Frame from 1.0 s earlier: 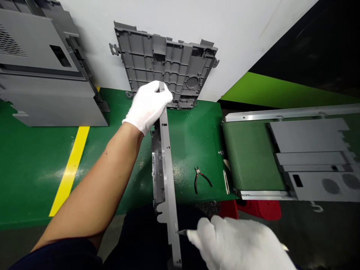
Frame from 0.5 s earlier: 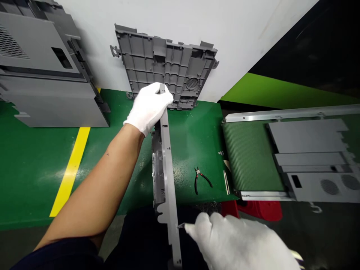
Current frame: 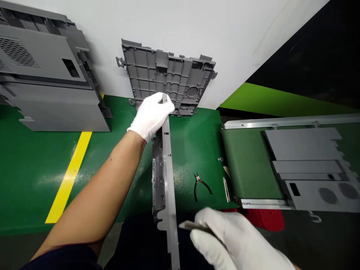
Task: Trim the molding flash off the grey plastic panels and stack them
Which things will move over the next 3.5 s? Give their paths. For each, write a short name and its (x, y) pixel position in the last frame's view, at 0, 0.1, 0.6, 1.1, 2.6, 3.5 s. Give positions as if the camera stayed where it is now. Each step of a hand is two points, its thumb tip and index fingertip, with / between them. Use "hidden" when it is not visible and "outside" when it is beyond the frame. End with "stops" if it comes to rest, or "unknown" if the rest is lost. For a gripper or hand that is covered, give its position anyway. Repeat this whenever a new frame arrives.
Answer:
grey plastic panel with vents: (166, 184) (166, 183) (163, 176) (162, 169) (163, 172) (164, 171)
metal trimming knife: (192, 226) (191, 216) (193, 169) (172, 114) (172, 117) (172, 121)
left hand: (170, 107)/(170, 109) (170, 107)/(169, 109) (173, 97)/(169, 108) (169, 88)/(166, 104) (172, 91)/(166, 104) (172, 92)/(165, 103)
right hand: (185, 228)/(200, 239) (177, 229)/(196, 239) (200, 165)/(210, 187) (173, 112)/(187, 124) (174, 117)/(189, 126) (175, 122)/(189, 129)

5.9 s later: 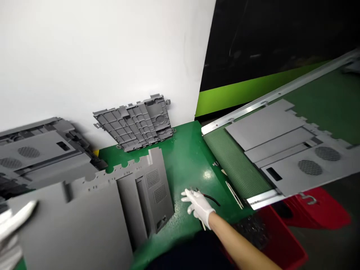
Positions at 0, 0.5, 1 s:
grey plastic panel with vents: hidden (116, 216) (111, 242)
metal trimming knife: (202, 221) (192, 183) (119, 187)
right hand: (186, 189)/(184, 195) (177, 163)/(176, 171) (113, 193)/(121, 200)

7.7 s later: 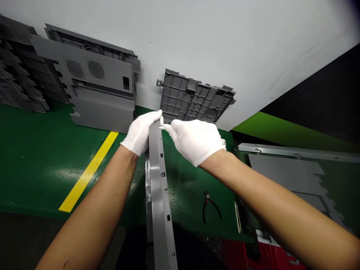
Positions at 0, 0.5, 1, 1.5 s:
right hand: (164, 126)/(176, 133) (166, 132)/(179, 133) (166, 138)/(177, 135) (168, 137)/(177, 139)

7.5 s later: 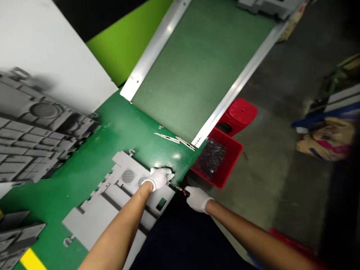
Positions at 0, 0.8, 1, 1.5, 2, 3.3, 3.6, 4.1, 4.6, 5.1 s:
grey plastic panel with vents: (109, 224) (125, 205) (123, 206) (125, 206) (125, 207) (125, 203) (130, 207) (124, 205) stops
black and red cutting pliers: (182, 191) (177, 188) (177, 187) (176, 187) (176, 187) (185, 184) (160, 171) (139, 163) stops
right hand: (189, 198)/(186, 198) (183, 193)/(182, 192) (182, 192)/(184, 191) (183, 193)/(182, 191) (183, 192)/(181, 190) (184, 190)/(186, 194) (153, 174)/(160, 180) (133, 166)/(145, 170) (132, 165)/(145, 170) (134, 165)/(146, 167)

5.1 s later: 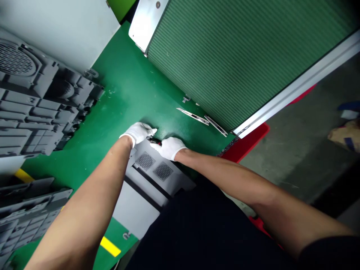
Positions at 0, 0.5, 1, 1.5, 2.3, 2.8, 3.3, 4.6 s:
black and red cutting pliers: (156, 141) (156, 141) (155, 140) (154, 139) (154, 141) (153, 141) (152, 136) (213, 169)
right hand: (152, 147)/(164, 149) (150, 145)/(163, 149) (150, 146)/(162, 149) (148, 143)/(160, 147) (151, 143)/(162, 148) (149, 142)/(160, 149) (148, 142)/(160, 145) (209, 174)/(211, 182)

